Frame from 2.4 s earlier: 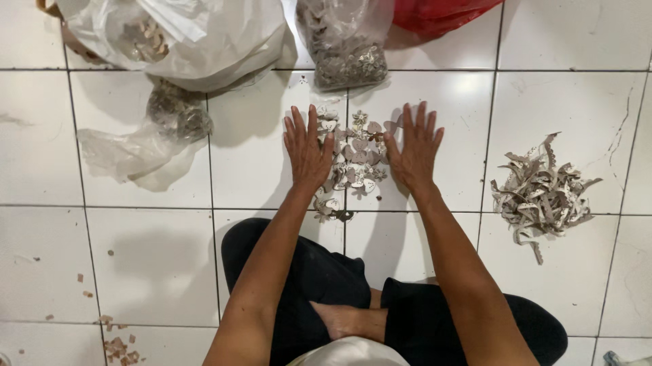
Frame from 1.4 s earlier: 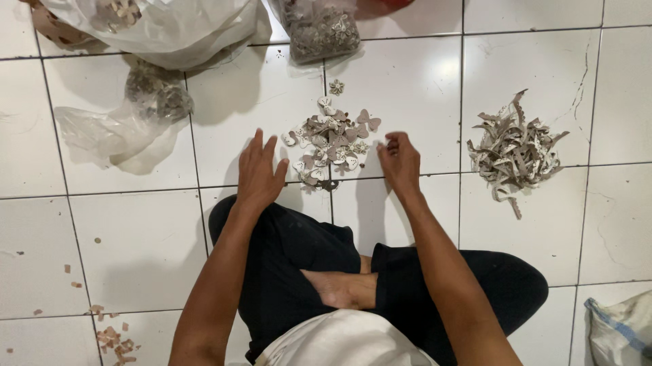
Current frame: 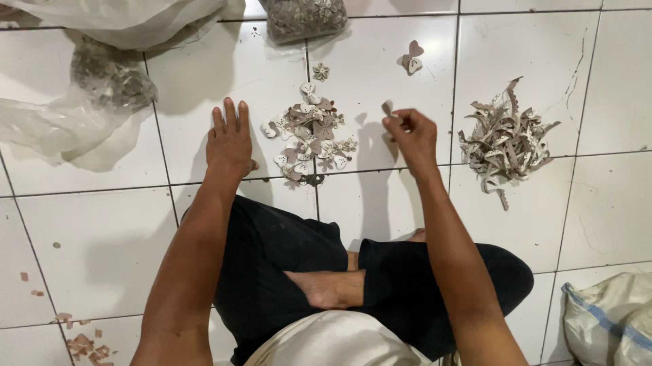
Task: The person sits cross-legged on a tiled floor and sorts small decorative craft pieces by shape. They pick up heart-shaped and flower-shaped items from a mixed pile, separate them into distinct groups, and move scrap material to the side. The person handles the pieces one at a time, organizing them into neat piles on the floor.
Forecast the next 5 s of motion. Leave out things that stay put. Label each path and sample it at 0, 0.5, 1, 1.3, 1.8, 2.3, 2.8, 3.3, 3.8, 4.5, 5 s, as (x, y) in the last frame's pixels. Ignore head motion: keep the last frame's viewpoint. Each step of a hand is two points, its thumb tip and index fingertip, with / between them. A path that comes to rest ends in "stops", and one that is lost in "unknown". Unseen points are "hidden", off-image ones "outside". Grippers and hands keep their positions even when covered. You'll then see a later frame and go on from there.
brown heart cutout: (388, 109) (411, 75) stops
brown double-heart cutout: hidden hidden hidden (335, 124) (373, 111) (387, 77) stops
white perforated heart cutout: (309, 91) (309, 91) (309, 91) (309, 91) (309, 91) (314, 89) (330, 91) (399, 70) (403, 57) (403, 57) hidden
brown double-heart cutout: hidden hidden hidden hidden hidden hidden hidden hidden hidden (310, 154) (428, 55)
left hand: (259, 168)/(242, 103) (259, 168)/(243, 104) (260, 167)/(245, 102) (260, 166)/(245, 103) (260, 167)/(246, 104) (260, 168)/(245, 105) (257, 167)/(246, 106) (255, 164)/(247, 106) (258, 167)/(245, 105) (247, 158)/(247, 104) (246, 153)/(247, 103)
right hand: (386, 120)/(390, 115) (346, 162)/(357, 156) (340, 168)/(349, 168) (337, 130)/(342, 117) (385, 99)/(390, 98) (311, 98)/(322, 97) (330, 104)/(334, 93) (404, 72)/(406, 74) (334, 138)/(342, 136) (306, 157)/(319, 159) (422, 77)/(429, 71)

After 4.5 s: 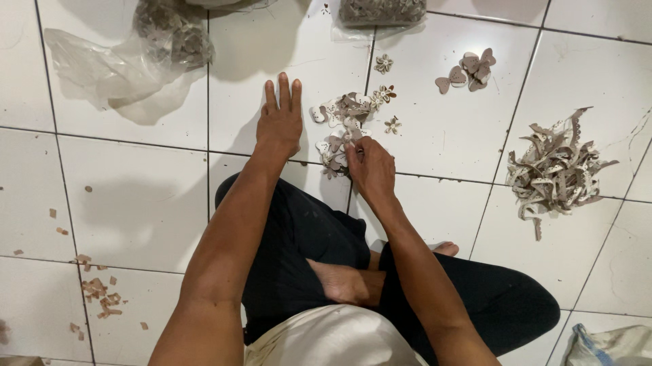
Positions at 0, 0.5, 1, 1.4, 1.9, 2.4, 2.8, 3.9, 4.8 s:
brown double-heart cutout: (352, 145) (497, 65) (523, 43) stops
white and brown heart cutout: hidden hidden (366, 103) (382, 117) (365, 119) (415, 92) (478, 54) (478, 54) hidden
right hand: (345, 147)/(357, 152) (483, 88)/(490, 82) (363, 107)/(368, 106) (386, 118)/(386, 115) (363, 117)/(369, 118) (414, 90)/(411, 92) (486, 69)/(488, 57) (375, 128)/(375, 116) (409, 99)/(414, 90)

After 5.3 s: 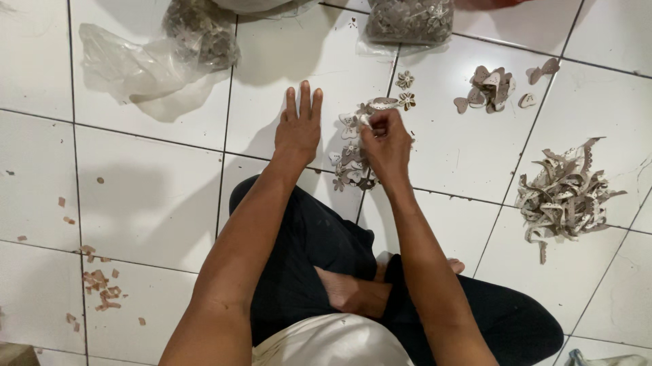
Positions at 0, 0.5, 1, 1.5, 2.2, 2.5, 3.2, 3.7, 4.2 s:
white perforated heart cutout: (363, 121) (349, 117) (348, 119) (484, 108) (515, 118) stops
white perforated heart cutout: hidden hidden hidden (365, 146) (373, 142) (393, 153) (487, 103) (488, 79) (488, 79)
right hand: (359, 129)/(367, 120) (354, 121)/(355, 119) (343, 130)/(349, 128) (473, 101)/(475, 101) (381, 150)/(386, 148) (393, 160)/(395, 153) (499, 100)/(495, 101) (379, 125)/(381, 122) (367, 165)/(375, 159)

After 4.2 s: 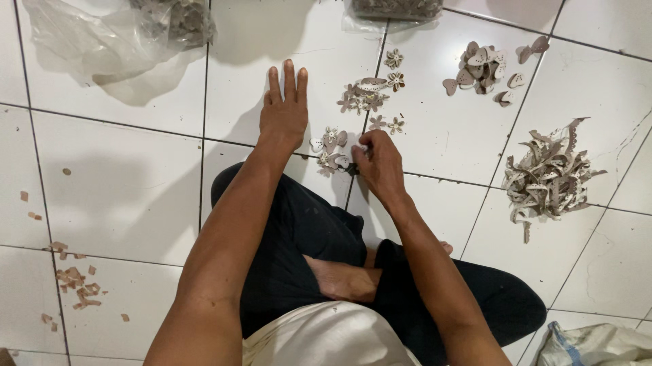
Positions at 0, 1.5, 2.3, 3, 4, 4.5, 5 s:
small white cutout: hidden (337, 162) (404, 142) (399, 159) (390, 200) (397, 204) (430, 212)
left hand: (283, 117)/(300, 68) (295, 112)/(306, 62) (279, 123)/(295, 71) (396, 164)/(392, 167) (388, 201)/(382, 194) (397, 202)/(399, 192) (407, 209)/(407, 208)
right hand: (355, 149)/(363, 143) (342, 168)/(347, 163) (407, 140)/(406, 129) (410, 161)/(405, 150) (401, 198)/(393, 201) (403, 200)/(398, 199) (441, 209)/(450, 193)

